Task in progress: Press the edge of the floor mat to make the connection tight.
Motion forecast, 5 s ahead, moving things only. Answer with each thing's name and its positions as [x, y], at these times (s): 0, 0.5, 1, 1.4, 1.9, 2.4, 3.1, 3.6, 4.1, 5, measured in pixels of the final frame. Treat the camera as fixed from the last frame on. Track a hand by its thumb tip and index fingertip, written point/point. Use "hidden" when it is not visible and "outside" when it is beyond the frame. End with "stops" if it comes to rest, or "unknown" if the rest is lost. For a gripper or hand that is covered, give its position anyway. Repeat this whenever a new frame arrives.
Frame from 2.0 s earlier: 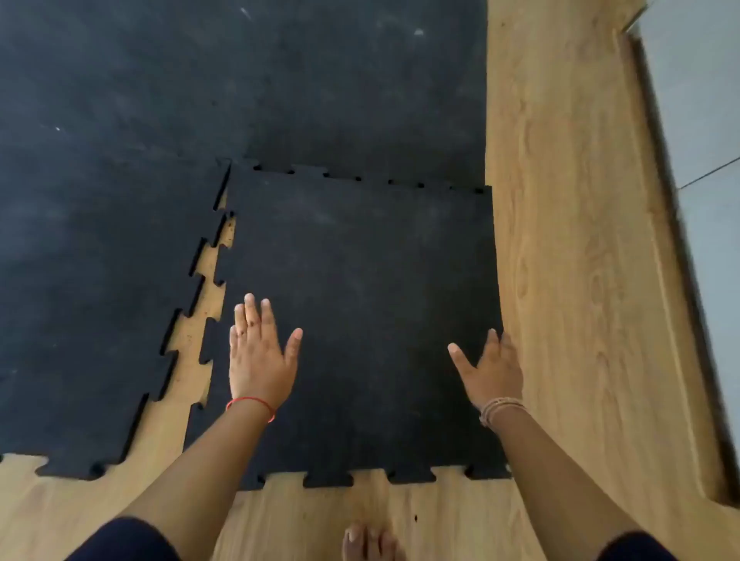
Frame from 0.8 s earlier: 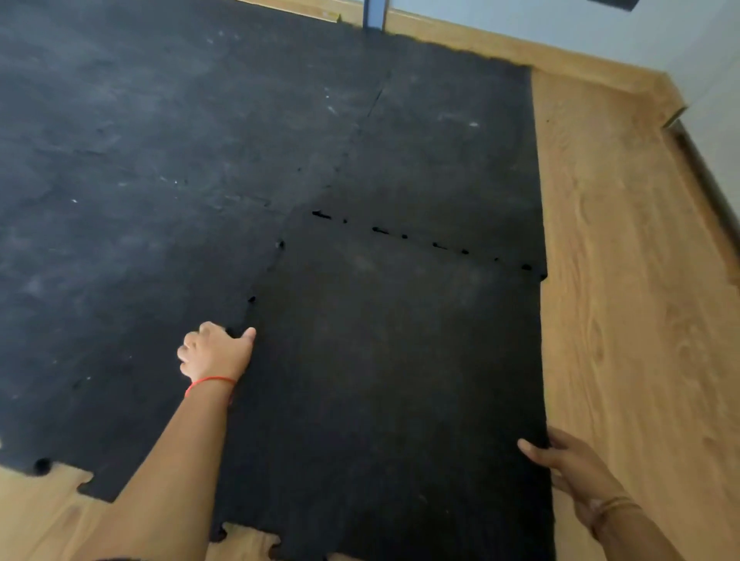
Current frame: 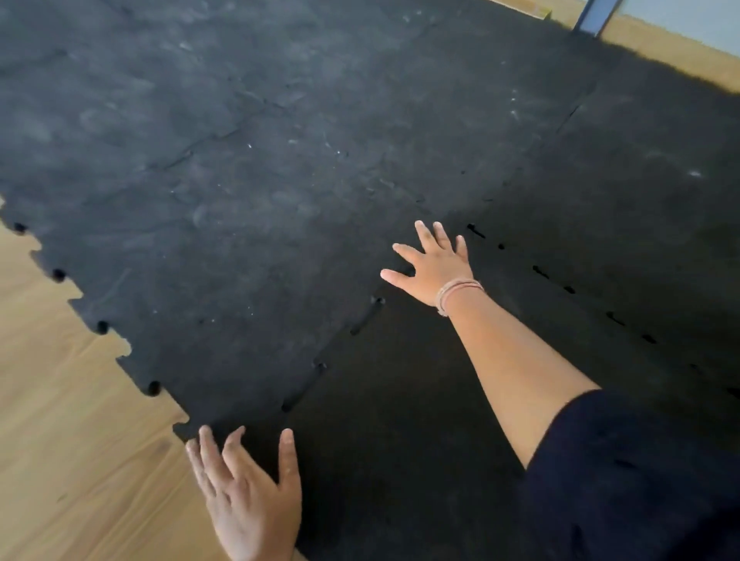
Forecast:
black interlocking floor mat tile: [497, 430] [507, 433] [503, 449] [510, 451] [518, 437] [505, 433] [502, 434] [493, 420] [500, 431] [496, 435]
left hand: [297, 429]/[245, 435] [307, 439]/[250, 438] [401, 343]/[356, 321] [408, 348]/[376, 325] [329, 421]/[245, 408] [294, 474]/[253, 449] [281, 449]/[247, 420] [324, 483]/[292, 437] [357, 450]/[326, 405] [424, 336]/[411, 289]
right hand: [383, 271]/[399, 245] [469, 305]/[506, 275] [678, 463]/outside [702, 488]/outside [544, 380]/[601, 348] [379, 310]/[400, 289] [373, 305]/[379, 271] [349, 445]/[348, 373] [365, 391]/[386, 333] [420, 319]/[444, 268]

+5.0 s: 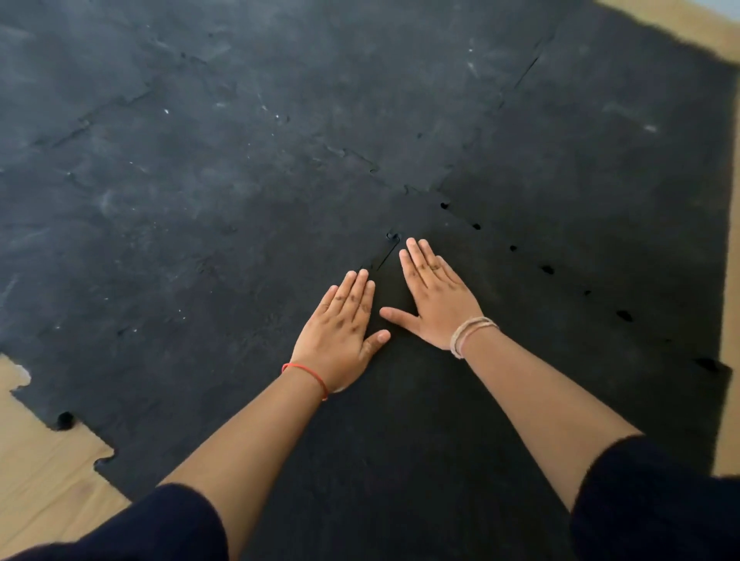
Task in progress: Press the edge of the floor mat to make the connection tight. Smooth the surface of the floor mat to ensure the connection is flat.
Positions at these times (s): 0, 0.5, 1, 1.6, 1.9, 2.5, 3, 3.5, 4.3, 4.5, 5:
black interlocking floor mat tile: [468, 422] [461, 415] [479, 391] [477, 389] [478, 393] [494, 398] [477, 398] [481, 398] [478, 402] [469, 406] [475, 366]
left hand: [387, 325]/[370, 273] [392, 327]/[372, 272] [433, 294]/[413, 247] [431, 291]/[414, 242] [429, 288]/[412, 240] [411, 341]/[376, 305] [406, 341]/[372, 312] [394, 345]/[360, 312] [374, 358]/[355, 305] [381, 347]/[364, 304] [438, 271]/[424, 228]
right hand: [383, 305]/[406, 246] [387, 295]/[401, 244] [431, 288]/[463, 237] [442, 268]/[494, 217] [446, 245]/[488, 227] [474, 183]/[509, 198] [447, 232]/[486, 216] [423, 248]/[446, 213] [395, 308]/[400, 251] [388, 304]/[396, 248] [439, 264]/[457, 224]

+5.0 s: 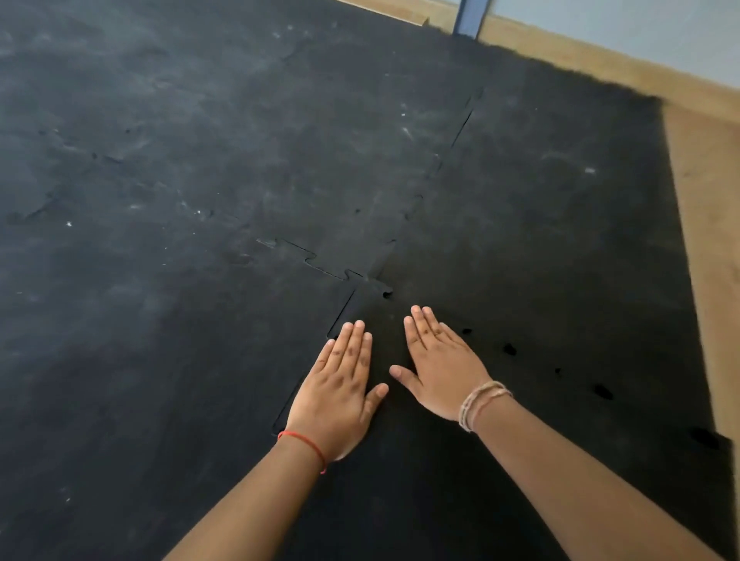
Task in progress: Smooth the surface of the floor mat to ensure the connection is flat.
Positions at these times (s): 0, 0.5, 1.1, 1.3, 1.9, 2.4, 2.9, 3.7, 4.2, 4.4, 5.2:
black interlocking floor mat tile: [445, 492] [458, 503] [458, 494] [457, 486] [457, 486] [457, 486] [457, 486] [458, 513] [468, 511] [464, 502] [504, 516]
left hand: [385, 382]/[366, 327] [392, 347]/[379, 301] [382, 322]/[377, 300] [372, 352]/[359, 306] [353, 349]/[328, 308] [399, 330]/[389, 286] [455, 363]/[452, 317] [500, 390]/[491, 340] [561, 418]/[550, 361] [558, 418]/[550, 363] [639, 457]/[627, 397]
right hand: [391, 361]/[407, 309] [410, 365]/[458, 325] [403, 359]/[433, 315] [374, 370]/[401, 315] [353, 359]/[370, 280] [386, 391]/[431, 310] [450, 417]/[494, 343] [499, 469]/[543, 375] [558, 476]/[620, 393] [559, 479]/[607, 390] [612, 475]/[697, 429]

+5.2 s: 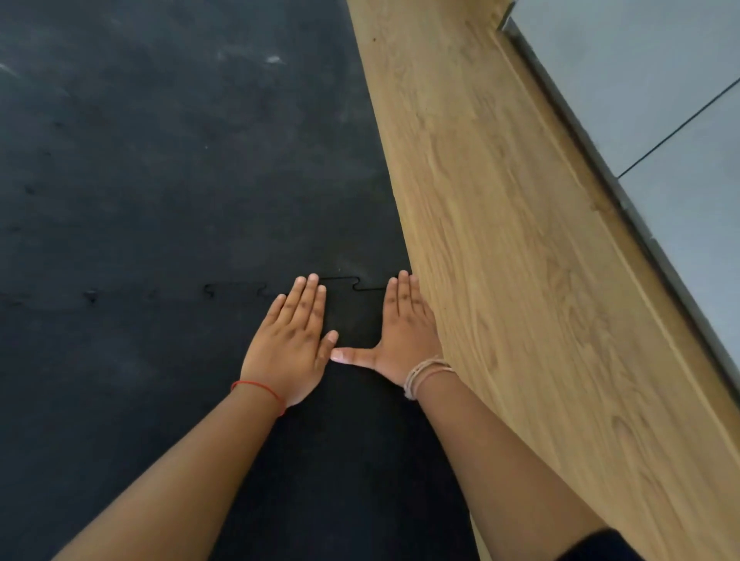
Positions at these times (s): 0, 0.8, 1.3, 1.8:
black interlocking floor mat tile: [231, 457] [204, 473] stops
left hand: [335, 329]/[320, 280] [262, 330]/[247, 281] [232, 320]/[195, 280] [56, 357]/[11, 316]
right hand: [330, 354]/[394, 274] [313, 335]/[344, 279] [341, 321]/[396, 273] [142, 384]/[187, 304]

